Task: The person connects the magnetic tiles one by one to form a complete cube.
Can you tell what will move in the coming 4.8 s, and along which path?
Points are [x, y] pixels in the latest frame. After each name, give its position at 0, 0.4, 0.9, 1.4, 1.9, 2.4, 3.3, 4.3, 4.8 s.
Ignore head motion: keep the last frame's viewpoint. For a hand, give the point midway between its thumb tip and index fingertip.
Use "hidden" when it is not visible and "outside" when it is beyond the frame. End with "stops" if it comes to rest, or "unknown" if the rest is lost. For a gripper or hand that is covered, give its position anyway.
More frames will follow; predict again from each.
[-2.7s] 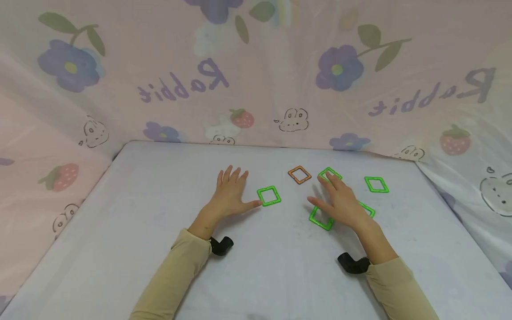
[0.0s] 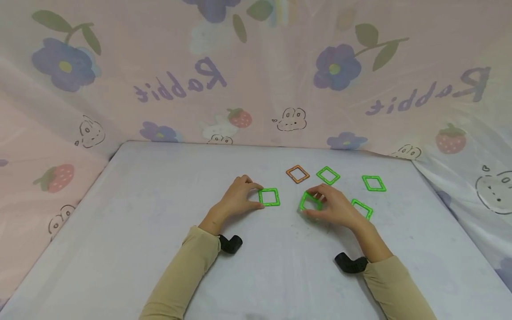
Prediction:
green square magnetic tile: [311, 205] [305, 202] [300, 200] [296, 197] [293, 194] [289, 194] [285, 193] stops
right hand: [308, 204] [303, 200] [301, 197] [300, 193] [297, 191] [294, 191] [290, 192] [289, 189] [289, 188]

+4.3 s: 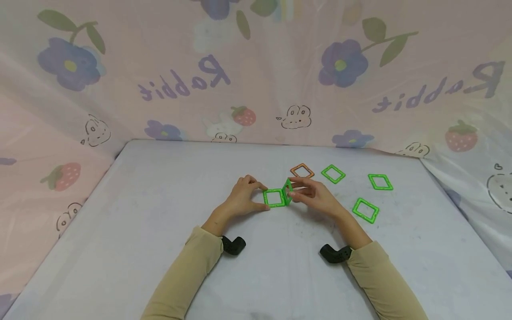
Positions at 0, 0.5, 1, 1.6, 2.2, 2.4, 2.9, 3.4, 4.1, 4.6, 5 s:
left hand: [270, 199] [269, 201] [269, 202] [270, 204] [272, 203] [274, 198] [277, 190] stops
right hand: [293, 188] [294, 186] [295, 186] [296, 187] [297, 184] [297, 183] [296, 182] [293, 182] [295, 182] [305, 176] [315, 174]

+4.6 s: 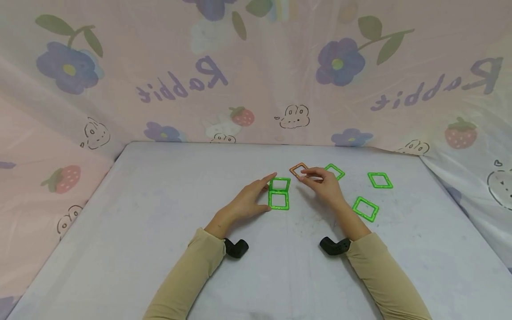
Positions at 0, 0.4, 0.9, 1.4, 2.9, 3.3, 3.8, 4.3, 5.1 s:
green square magnetic tile: [333, 172] [333, 172] [333, 172] [333, 172] [331, 172] [331, 175] [330, 178] [328, 182] [322, 187]
right hand: [304, 176] [314, 174] [323, 172] [328, 171] [334, 170] [333, 172] [333, 175] [332, 178] [321, 181]

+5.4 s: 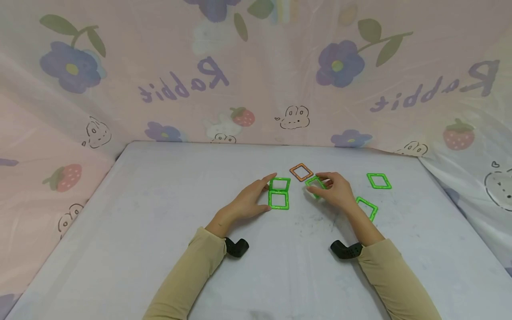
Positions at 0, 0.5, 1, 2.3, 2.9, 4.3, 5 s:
green square magnetic tile: [316, 187] [311, 187] [305, 189] [296, 193] [292, 193] stops
right hand: [316, 182] [311, 182] [306, 184] [299, 190] [296, 192] stops

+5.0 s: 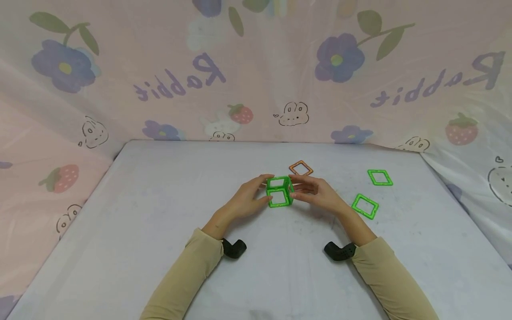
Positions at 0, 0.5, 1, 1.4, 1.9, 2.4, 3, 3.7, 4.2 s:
right hand: [293, 187] [294, 186] [296, 185] [297, 184] [297, 183] [296, 182] [295, 181] [302, 174] [308, 169]

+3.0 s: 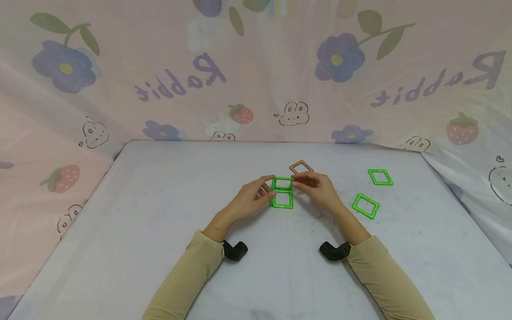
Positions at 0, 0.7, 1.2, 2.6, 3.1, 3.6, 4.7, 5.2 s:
orange and blue square magnetic tile: [302, 168] [302, 168] [301, 169] [302, 174] [303, 177] [303, 181] [300, 189] [299, 192]
right hand: [295, 181] [303, 174] [308, 169] [304, 174] [305, 177] [306, 179] [302, 189] [302, 191]

